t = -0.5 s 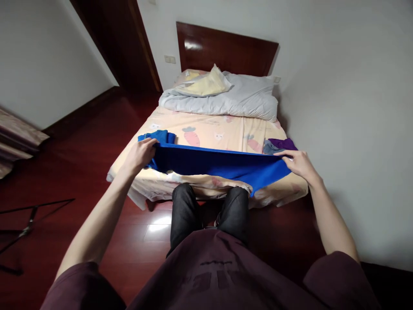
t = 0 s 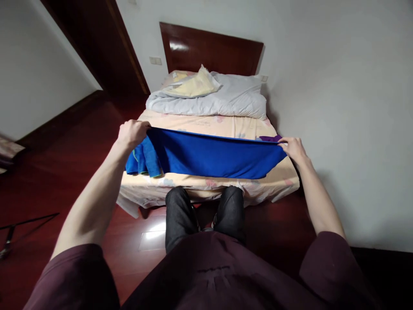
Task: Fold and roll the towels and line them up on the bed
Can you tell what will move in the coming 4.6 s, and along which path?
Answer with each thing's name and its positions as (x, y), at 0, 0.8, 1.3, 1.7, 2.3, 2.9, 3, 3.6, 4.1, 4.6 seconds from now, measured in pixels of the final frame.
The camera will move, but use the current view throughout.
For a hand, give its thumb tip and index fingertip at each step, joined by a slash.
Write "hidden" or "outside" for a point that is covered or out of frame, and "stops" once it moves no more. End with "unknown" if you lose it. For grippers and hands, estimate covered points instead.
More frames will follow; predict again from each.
blue towel: (214, 157) (213, 171) (216, 170) (216, 132) (213, 157) (213, 161) stops
left hand: (150, 128)/(148, 127) (135, 152)/(138, 153) (160, 141)/(159, 142) (151, 115)/(153, 114) (166, 159)/(169, 159) (171, 176)/(174, 177) (169, 176)/(173, 176) (188, 164)/(188, 160) (204, 169)/(204, 163) (204, 168)/(204, 161)
right hand: (279, 144)/(276, 143) (287, 172)/(289, 172) (274, 154)/(278, 154) (275, 132)/(273, 130) (259, 170)/(257, 168) (255, 177)/(252, 177) (257, 177)/(254, 178) (239, 168)/(238, 167) (204, 170)/(202, 164) (216, 169)/(218, 162)

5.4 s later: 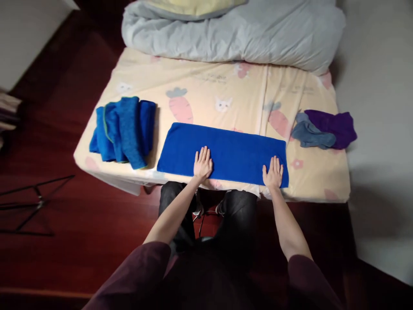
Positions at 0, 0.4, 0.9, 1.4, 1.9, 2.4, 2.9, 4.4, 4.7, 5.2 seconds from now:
left hand: (213, 160)/(212, 149) (237, 166)/(239, 155) (177, 156)/(174, 146) (176, 125)/(179, 119) (193, 131)/(193, 123) (186, 134)/(181, 124) (184, 134)/(181, 124) (184, 133)/(181, 123) (183, 148)/(179, 138) (181, 186)/(176, 175)
right hand: (266, 166)/(273, 157) (266, 167)/(273, 156) (265, 166)/(272, 156) (265, 167)/(272, 156) (265, 167)/(273, 156) (266, 167)/(272, 156) (281, 150)/(283, 147) (272, 144)/(279, 137) (267, 165)/(273, 156) (280, 184)/(285, 176)

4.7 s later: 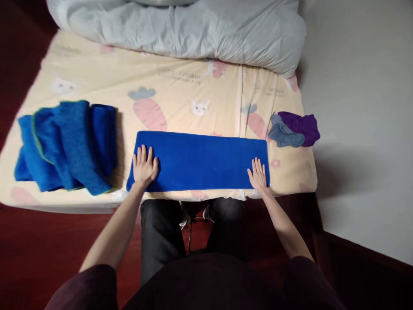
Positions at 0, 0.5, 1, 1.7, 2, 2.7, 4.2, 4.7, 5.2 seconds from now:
blue towel: (204, 163) (204, 163) (204, 163) (204, 163) (204, 163) (208, 164) (209, 162) (210, 162) (216, 167)
left hand: (159, 160)/(152, 148) (161, 204)/(153, 191) (167, 226)/(158, 211) (165, 227)/(157, 212) (165, 227)/(158, 212) (175, 211)/(180, 198) (215, 134)/(216, 133) (214, 131)/(216, 128) (213, 124)/(217, 121)
right hand: (250, 169)/(254, 158) (263, 186)/(267, 176) (210, 235)/(209, 224) (203, 192)/(206, 193) (207, 185)/(207, 186) (210, 184)/(207, 188) (211, 188)/(209, 186) (211, 194)/(208, 190) (226, 207)/(222, 209)

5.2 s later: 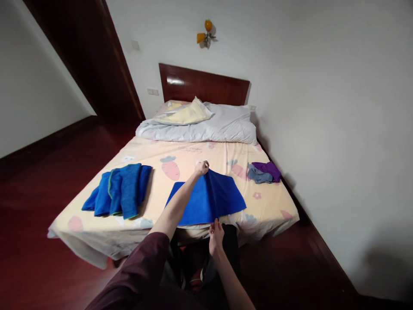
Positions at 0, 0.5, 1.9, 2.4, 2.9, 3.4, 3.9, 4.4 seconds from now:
blue towel: (210, 196) (211, 196) (189, 230) (194, 207) (196, 180) (197, 197) (197, 202) (196, 201)
left hand: (207, 168)/(209, 167) (198, 154)/(196, 155) (139, 213)/(143, 201) (170, 178)/(167, 174) (168, 196)/(169, 191) (174, 219)/(172, 215) (176, 223)/(173, 221) (180, 192)/(179, 191)
right hand: (216, 217)/(214, 225) (241, 197)/(237, 202) (242, 212)/(244, 203) (224, 179)/(229, 174) (219, 196)/(224, 192) (217, 216)/(222, 215) (217, 219)/(221, 217) (214, 196)/(215, 194)

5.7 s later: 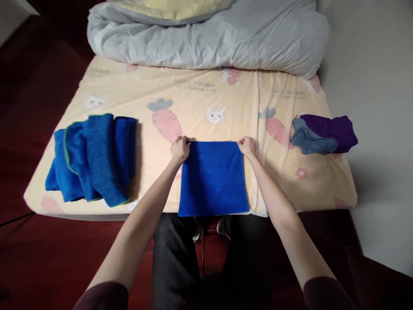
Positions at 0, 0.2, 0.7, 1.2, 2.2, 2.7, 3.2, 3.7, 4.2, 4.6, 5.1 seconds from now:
blue towel: (214, 177) (213, 177) (210, 170) (210, 170) (212, 182) (212, 177) (210, 186) stops
left hand: (189, 143)/(189, 141) (190, 146)/(189, 144) (201, 149)/(198, 138) (205, 171)/(204, 158) (179, 211)/(181, 197) (178, 207)/(181, 197) (174, 215)/(180, 209) (174, 209)/(183, 201) (175, 203)/(177, 202) (175, 202)/(176, 203) (175, 203)/(176, 206)
right hand: (238, 143)/(238, 142) (235, 145)/(236, 142) (218, 151)/(219, 141) (214, 170)/(215, 157) (244, 215)/(242, 204) (246, 213)/(240, 203) (244, 212)/(238, 207) (245, 210)/(236, 202) (245, 205)/(243, 207) (246, 203)/(244, 207) (245, 202)/(243, 204)

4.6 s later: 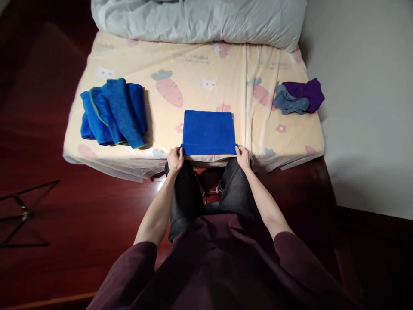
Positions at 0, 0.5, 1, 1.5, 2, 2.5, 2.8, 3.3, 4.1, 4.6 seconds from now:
left hand: (182, 148)/(182, 151) (182, 149)/(182, 152) (184, 149)/(182, 148) (187, 152)/(191, 150) (191, 156)/(193, 147) (184, 154)/(190, 145) (184, 152)/(186, 147) (183, 147)/(183, 146) stops
right hand: (236, 146)/(236, 153) (235, 147)/(235, 151) (234, 147)/(235, 151) (235, 148)/(236, 150) (229, 155)/(226, 147) (234, 153)/(227, 146) (235, 151)/(231, 147) (235, 146)/(235, 146) stops

